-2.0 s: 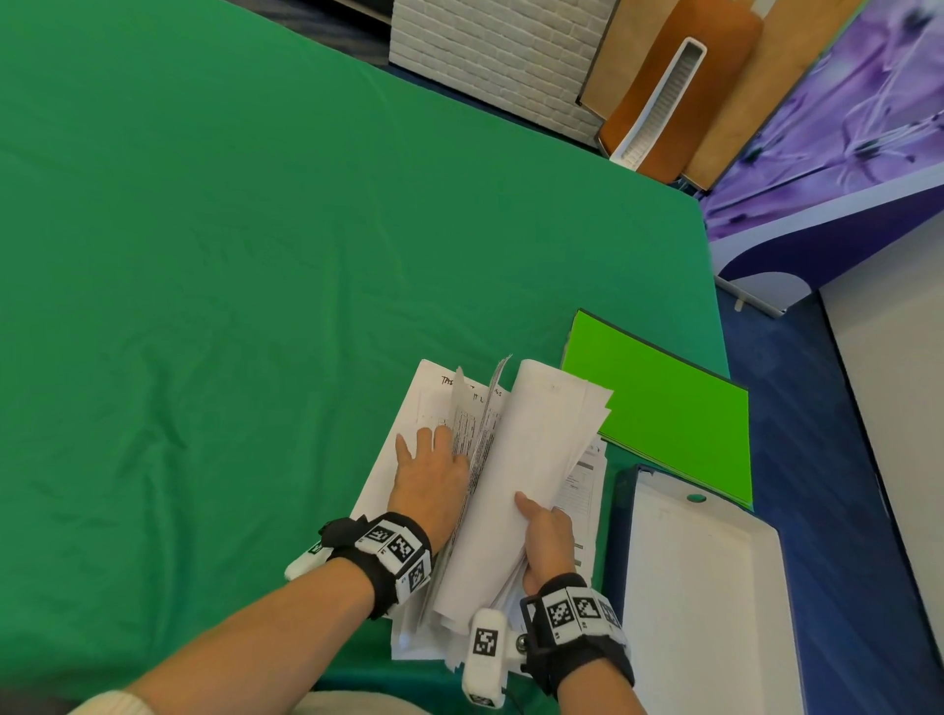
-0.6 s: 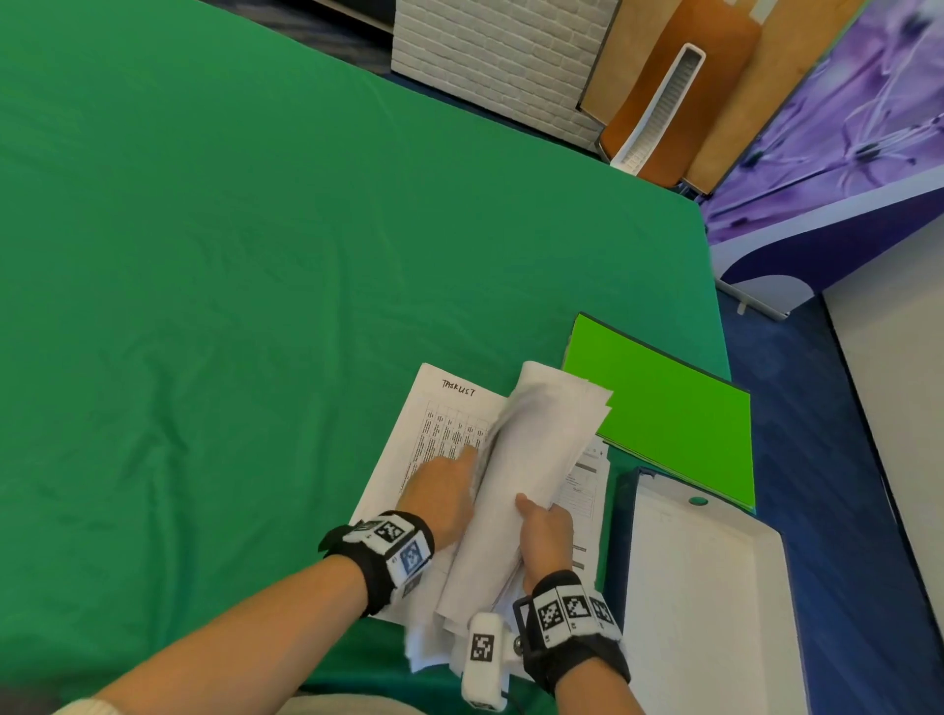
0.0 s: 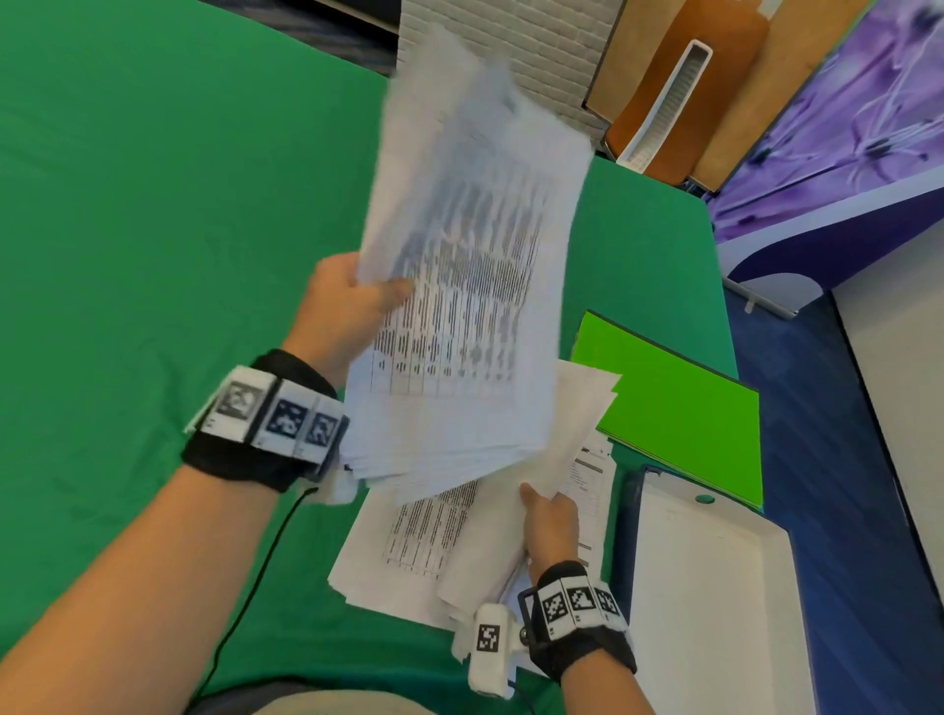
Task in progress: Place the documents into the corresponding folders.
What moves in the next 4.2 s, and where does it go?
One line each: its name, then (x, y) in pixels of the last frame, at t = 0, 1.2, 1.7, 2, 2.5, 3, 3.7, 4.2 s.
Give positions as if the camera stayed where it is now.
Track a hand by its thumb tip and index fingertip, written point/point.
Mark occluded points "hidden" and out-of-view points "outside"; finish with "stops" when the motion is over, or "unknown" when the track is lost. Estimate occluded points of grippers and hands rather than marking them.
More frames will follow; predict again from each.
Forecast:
stack of printed white documents: (465, 442) (470, 486) (492, 496) (500, 505) (498, 502) (493, 488) (470, 487) (489, 478)
left hand: (406, 282)/(402, 277) (391, 433)/(407, 441) (415, 452)/(418, 443) (474, 503)/(450, 484) (519, 483)/(472, 489) (524, 527)/(507, 485) (443, 466)/(433, 452) (486, 473)/(493, 470)
right hand: (523, 491)/(528, 481) (601, 502)/(590, 482) (634, 499)/(617, 482) (596, 507)/(581, 492) (570, 496)/(564, 498) (513, 460)/(509, 499) (469, 432)/(496, 482) (502, 445)/(503, 468)

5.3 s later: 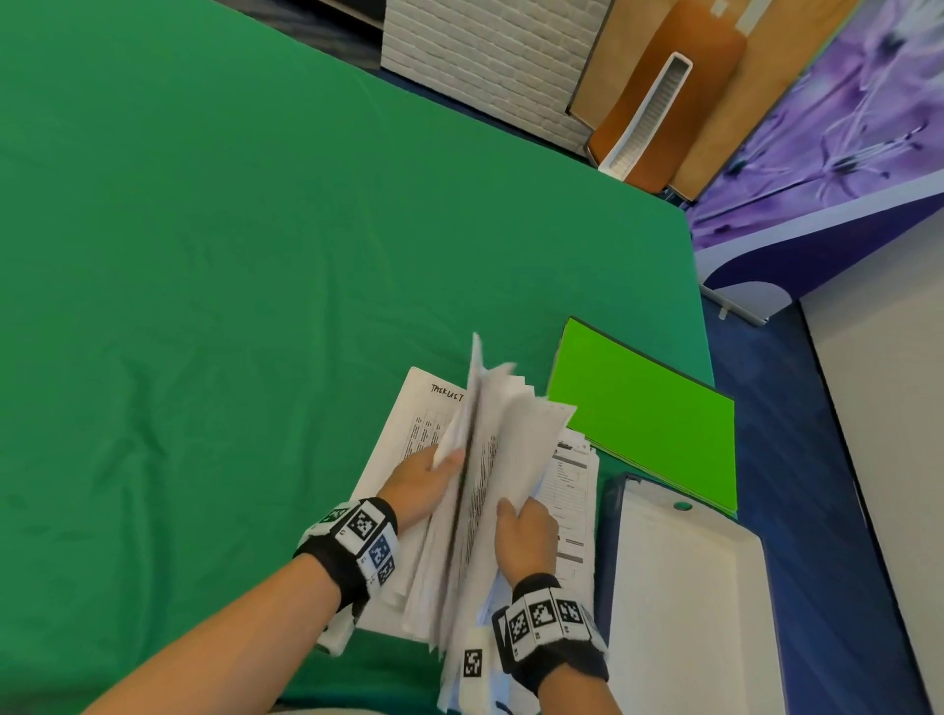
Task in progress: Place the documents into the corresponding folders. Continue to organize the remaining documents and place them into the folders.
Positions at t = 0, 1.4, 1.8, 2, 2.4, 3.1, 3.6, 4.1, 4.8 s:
stack of printed white documents: (475, 494) (469, 500) (469, 500) (470, 494) (460, 496) (482, 519) (487, 523) (436, 496) (468, 494)
left hand: (457, 443)/(461, 449) (432, 482)/(435, 448) (445, 486)/(451, 449) (431, 476)/(429, 474) (390, 414)/(399, 397) (394, 488)/(422, 466) (494, 491)/(496, 461) (414, 454)/(391, 478) (497, 474)/(467, 471)
right hand: (509, 498)/(503, 511) (512, 504)/(551, 456) (507, 505)/(494, 489) (500, 502)/(498, 482) (507, 513)/(509, 488) (579, 546)/(578, 518) (537, 507)/(538, 489) (441, 471)/(468, 491) (501, 478)/(487, 511)

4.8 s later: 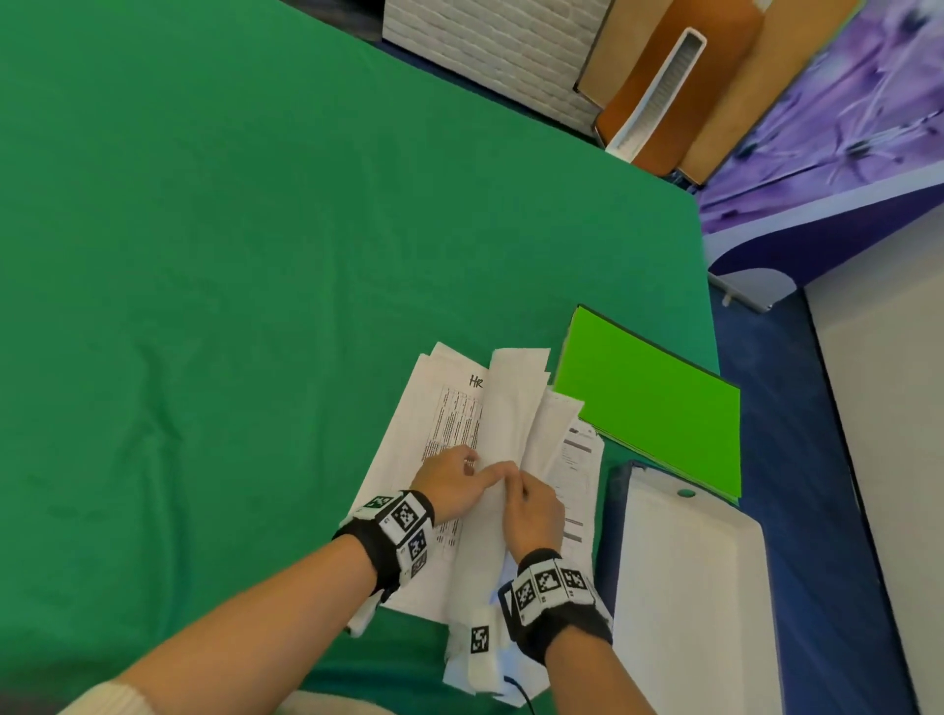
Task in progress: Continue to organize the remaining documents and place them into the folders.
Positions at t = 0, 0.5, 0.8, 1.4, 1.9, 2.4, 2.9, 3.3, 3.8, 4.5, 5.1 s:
left hand: (508, 460)/(477, 457) (507, 452)/(472, 454) (446, 442)/(434, 465) (448, 428)/(448, 462) (458, 426)/(451, 460) (481, 430)/(505, 469) (418, 437)/(404, 430) (486, 450)/(467, 442) (442, 435)/(419, 441) (465, 415)/(460, 454) (481, 427)/(463, 461)
right hand: (512, 465)/(498, 496) (519, 455)/(500, 461) (527, 466)/(519, 505) (522, 465)/(518, 504) (525, 458)/(508, 482) (492, 461)/(499, 452) (519, 487)/(504, 458) (504, 457)/(491, 472) (522, 469)/(529, 477) (537, 457)/(523, 485) (518, 476)/(539, 450)

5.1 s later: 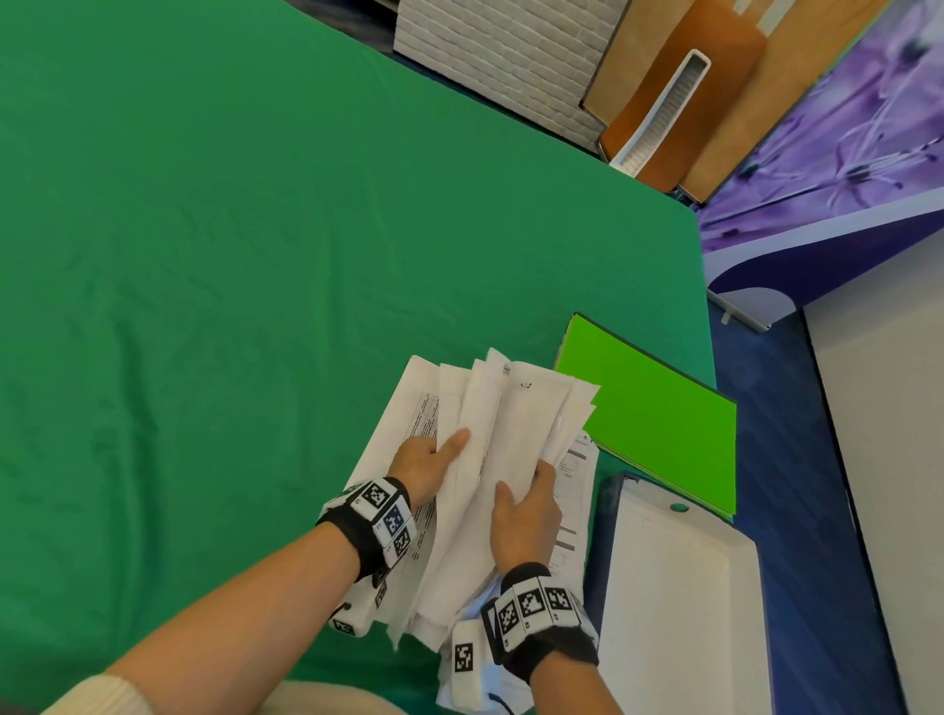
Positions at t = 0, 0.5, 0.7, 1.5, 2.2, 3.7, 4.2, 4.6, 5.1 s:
stack of printed white documents: (472, 484) (471, 486) (472, 487) (472, 488) (461, 494) stops
left hand: (468, 430)/(448, 466) (460, 431)/(470, 468) (448, 428)/(469, 464) (474, 421)/(483, 462) (447, 419)/(466, 473) (440, 429)/(435, 459) (466, 427)/(476, 475) (389, 462)/(364, 456) (470, 458)/(451, 471)
right hand: (505, 483)/(528, 457) (490, 452)/(494, 460) (467, 464)/(496, 463) (513, 496)/(492, 483) (471, 465)/(485, 479) (510, 492)/(524, 464) (495, 459)/(499, 476) (516, 489)/(523, 478) (507, 463)/(511, 474)

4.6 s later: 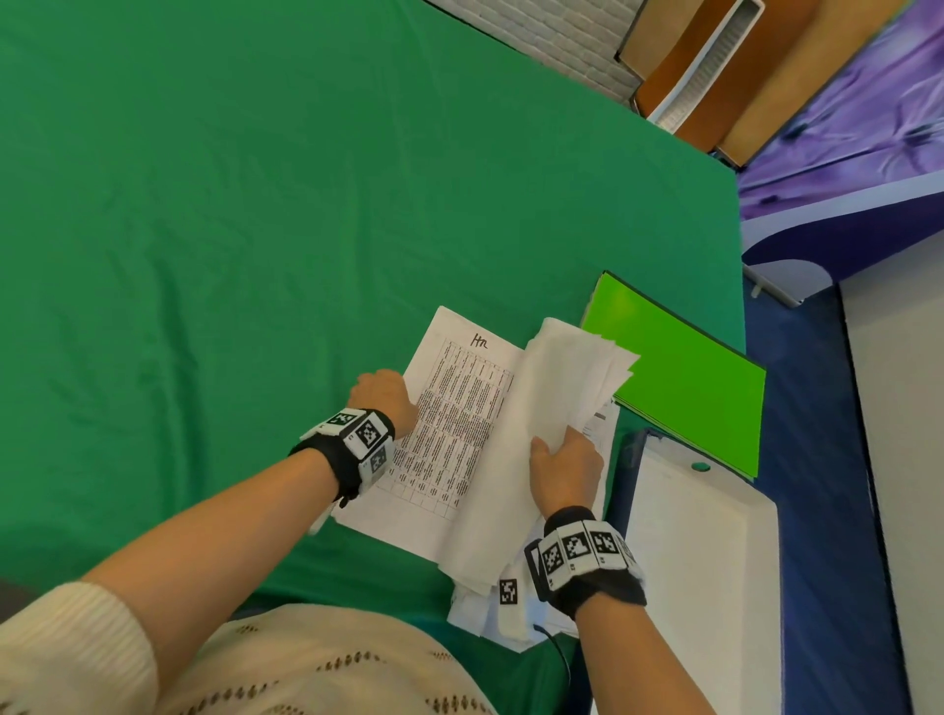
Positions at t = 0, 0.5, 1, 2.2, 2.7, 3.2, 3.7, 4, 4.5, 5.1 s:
stack of printed white documents: (487, 442) (485, 441) (486, 444) (482, 421) (480, 437) (478, 434) (487, 438) stops
left hand: (418, 406)/(393, 401) (499, 402)/(479, 415) (422, 408)/(396, 401) (495, 377)/(485, 397) (434, 352)/(435, 389) (420, 389)/(409, 392) (433, 411)/(406, 402) (486, 393)/(446, 412) (449, 406)/(434, 401) (422, 407)/(403, 415)
right hand: (543, 436)/(549, 427) (535, 409)/(538, 421) (547, 433)/(559, 427) (527, 378)/(521, 436) (548, 433)/(552, 439) (536, 431)/(546, 418) (560, 440)/(568, 426) stops

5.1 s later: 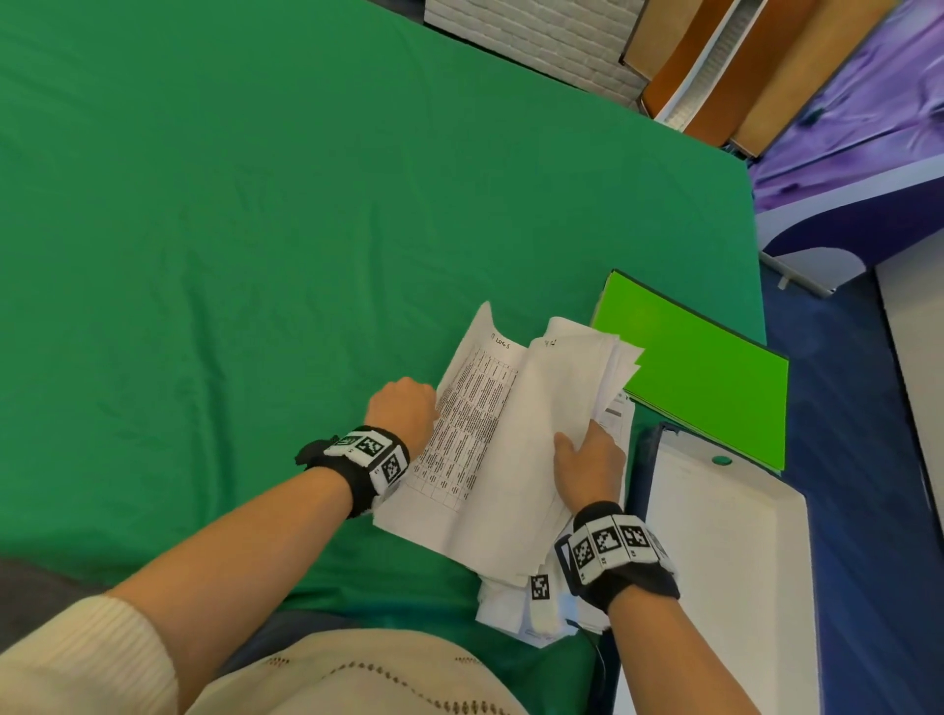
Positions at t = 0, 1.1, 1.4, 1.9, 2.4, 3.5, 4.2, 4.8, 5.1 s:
stack of printed white documents: (501, 439) (506, 442) (502, 441) (498, 447) (486, 438) (473, 407) (493, 426) (490, 424) (480, 422)
single printed sheet: hidden hidden hidden (483, 387) (427, 258) hidden hidden hidden hidden
left hand: (434, 409)/(415, 417) (431, 413)/(412, 423) (438, 395)/(417, 390) (441, 371)/(426, 397) (386, 209)/(387, 252) (505, 399)/(459, 433) (472, 391)/(468, 413) (531, 440)/(481, 441) (514, 411)/(488, 403)
right hand: (565, 431)/(573, 428) (565, 433)/(573, 429) (566, 431)/(574, 426) (585, 403)/(548, 423) (540, 431)/(579, 382) (524, 385)/(513, 386) (547, 434)/(551, 402) (534, 419)/(579, 371) (517, 406)/(539, 394)

